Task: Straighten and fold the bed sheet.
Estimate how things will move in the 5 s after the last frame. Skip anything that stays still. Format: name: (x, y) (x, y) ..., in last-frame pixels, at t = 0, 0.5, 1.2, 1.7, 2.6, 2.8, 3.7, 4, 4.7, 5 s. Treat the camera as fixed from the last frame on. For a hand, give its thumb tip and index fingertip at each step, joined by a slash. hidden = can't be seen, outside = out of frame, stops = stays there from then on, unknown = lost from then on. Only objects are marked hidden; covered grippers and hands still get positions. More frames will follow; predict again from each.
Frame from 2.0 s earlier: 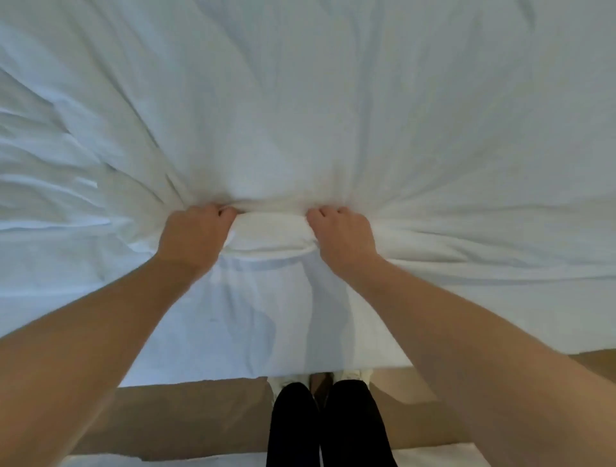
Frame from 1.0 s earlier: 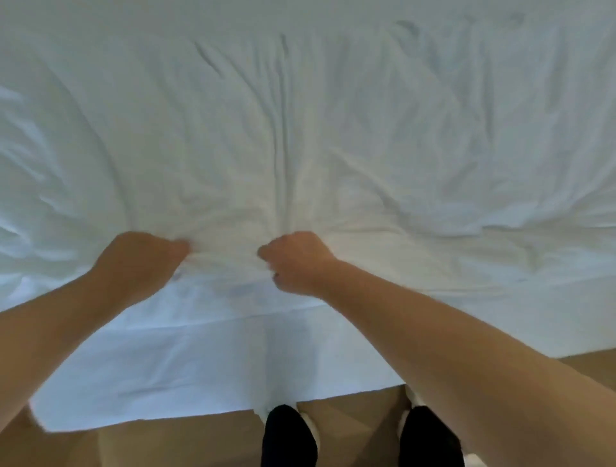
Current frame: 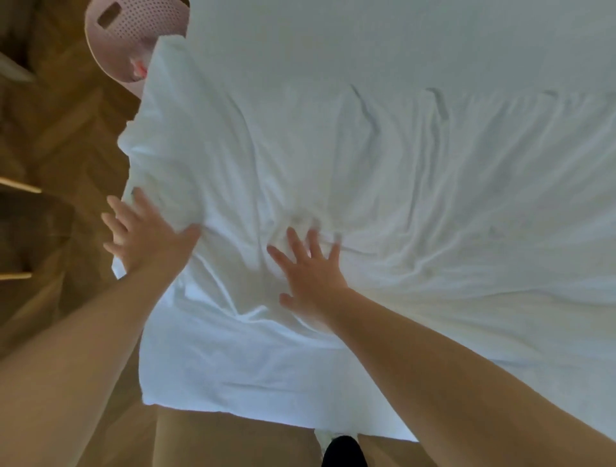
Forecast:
white quilt: (385, 212) (403, 224) (333, 214) (331, 215) (343, 218) (347, 218) (549, 204) outside outside outside
left hand: (198, 227)/(141, 196) (169, 263)/(131, 261) (98, 239)/(97, 247) (112, 217)/(99, 218) (171, 194)/(170, 215) (170, 197)/(173, 218) (515, 181)/(507, 149) outside (581, 374)/(569, 294) (536, 381)/(552, 312)
right hand: (280, 293)/(272, 243) (295, 318)/(285, 272) (210, 276)/(226, 234) (221, 253)/(228, 218) (224, 234)/(240, 201) (231, 237)/(244, 204) (555, 56)/(433, 123) outside outside outside

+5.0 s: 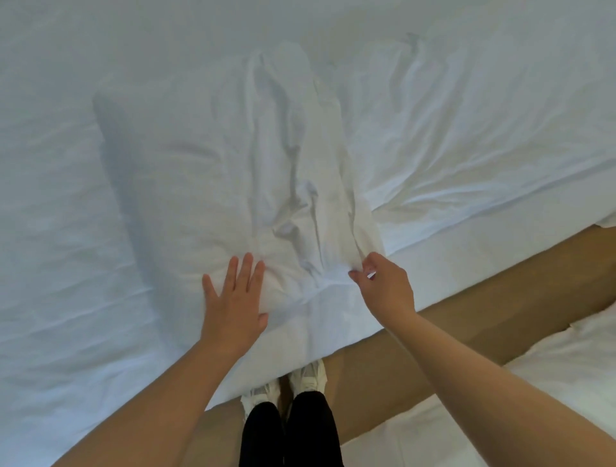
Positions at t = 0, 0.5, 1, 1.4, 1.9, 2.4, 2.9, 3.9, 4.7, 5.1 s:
white quilt: (342, 159) (342, 164) (331, 154) (332, 155) (332, 161) (335, 164) (334, 160) (339, 201) (333, 184) (316, 182)
left hand: (270, 307)/(256, 257) (245, 311)/(244, 264) (268, 316)/(254, 272) (285, 313)/(264, 272) (287, 314)/(264, 274) (253, 316)/(244, 274) (268, 243)/(240, 210) (234, 125)/(210, 100) (315, 192)/(290, 168) (347, 229)/(327, 200)
right hand: (352, 268)/(362, 273) (367, 272)/(380, 268) (401, 256)/(398, 258) (358, 266)/(374, 245) (380, 265)/(394, 265) (400, 267)/(414, 269) (337, 176)/(340, 198) (307, 60)/(313, 65) (350, 176)/(348, 192) (379, 202)/(376, 193)

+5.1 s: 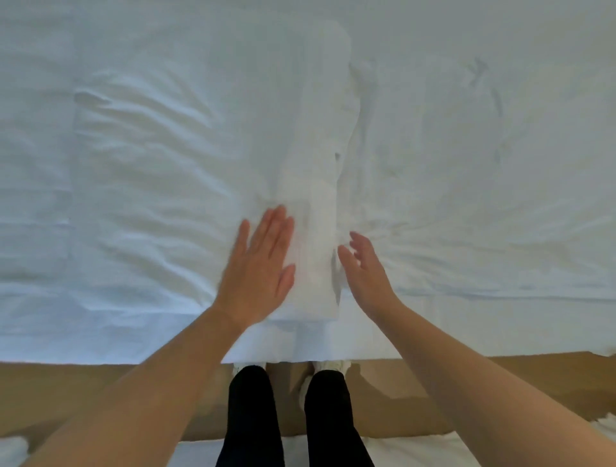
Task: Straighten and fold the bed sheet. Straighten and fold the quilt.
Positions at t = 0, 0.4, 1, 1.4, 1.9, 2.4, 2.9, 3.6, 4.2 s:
left hand: (290, 261)/(284, 219) (179, 228)/(169, 187) (182, 225)/(172, 180) (189, 124)/(171, 76) (195, 163)/(179, 126) outside/(44, 302) unknown
right hand: (341, 245)/(348, 230) (223, 224)/(225, 184) (244, 211)/(260, 170) (227, 118)/(238, 75) (241, 158)/(249, 120) outside/(397, 341) unknown

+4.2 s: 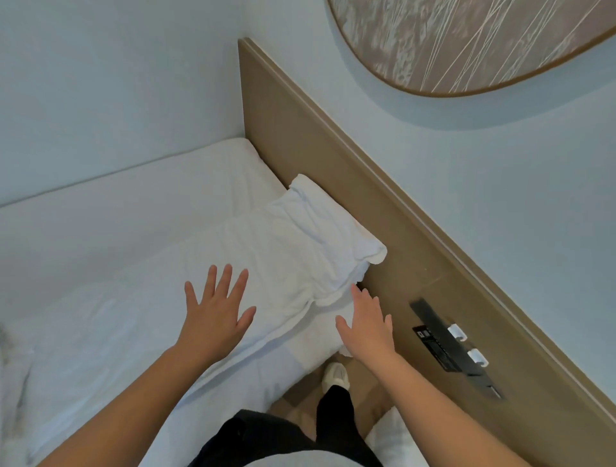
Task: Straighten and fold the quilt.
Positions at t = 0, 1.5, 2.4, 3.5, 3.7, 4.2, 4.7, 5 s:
white quilt: (173, 308) (244, 266) (135, 344) (167, 352) (171, 325) (152, 335) (112, 352) (100, 353)
left hand: (258, 300)/(244, 267) (321, 243)/(284, 237) (95, 356)/(76, 357) (76, 276)/(67, 290) (78, 265)/(67, 276) (60, 297)/(65, 305) (99, 405)/(95, 414) (99, 423)/(94, 428)
right hand: (339, 311)/(354, 282) (319, 279)/(308, 265) (166, 312)/(172, 291) (150, 280)/(147, 264) (144, 269)/(142, 254) (167, 273)/(167, 259) (167, 347)/(170, 327) (169, 352)/(170, 331)

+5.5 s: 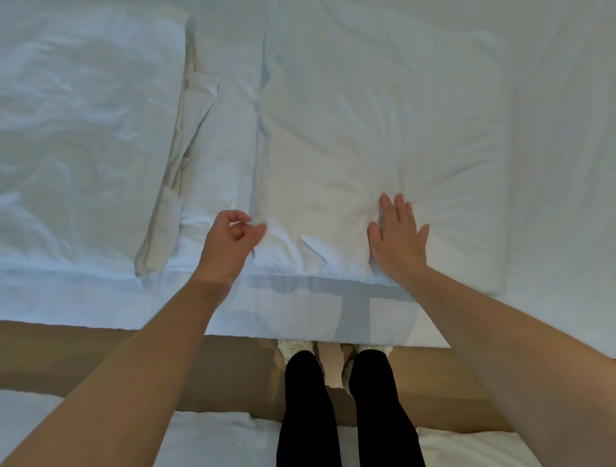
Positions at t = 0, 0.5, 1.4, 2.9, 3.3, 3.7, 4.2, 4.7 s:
white quilt: (269, 144) (268, 154) (328, 169) (170, 142) (183, 150) (186, 154) (157, 148) (166, 56)
left hand: (261, 224)/(254, 223) (243, 214)/(230, 214) (274, 151)/(259, 163) (126, 149)/(120, 115) (125, 139)/(116, 107) (36, 128)/(14, 139) outside outside
right hand: (376, 222)/(387, 194) (368, 229)/(375, 200) (447, 170)/(485, 156) (195, 112)/(227, 79) (202, 137)/(213, 104) (168, 145)/(186, 113) (122, 128)/(151, 108) outside

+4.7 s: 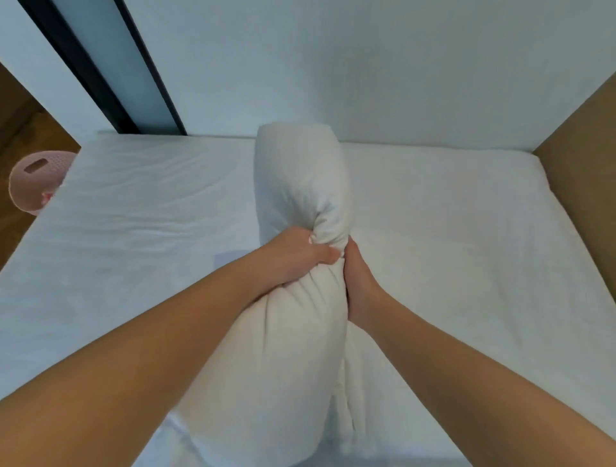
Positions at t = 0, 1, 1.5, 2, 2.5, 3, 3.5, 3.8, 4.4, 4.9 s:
white quilt: (308, 299) (443, 328) (415, 315) (415, 315) (415, 315) (415, 315) (415, 315) (424, 318) (437, 320) (589, 255)
left hand: (340, 255)/(335, 252) (454, 305)/(425, 276) (434, 297)/(416, 266) (425, 291)/(409, 264) (426, 287)/(410, 260) (469, 367)/(443, 325) (442, 377)/(422, 343) (392, 287)/(339, 285) (414, 289)/(367, 293) (571, 241)/(518, 233)
right hand: (339, 230)/(309, 244) (557, 319)/(570, 317) (465, 291)/(479, 272) (455, 286)/(468, 271) (455, 281)/(471, 264) (488, 357)/(486, 324) (473, 371)/(481, 342) (514, 304)/(548, 311) (519, 301)/(524, 300) outside

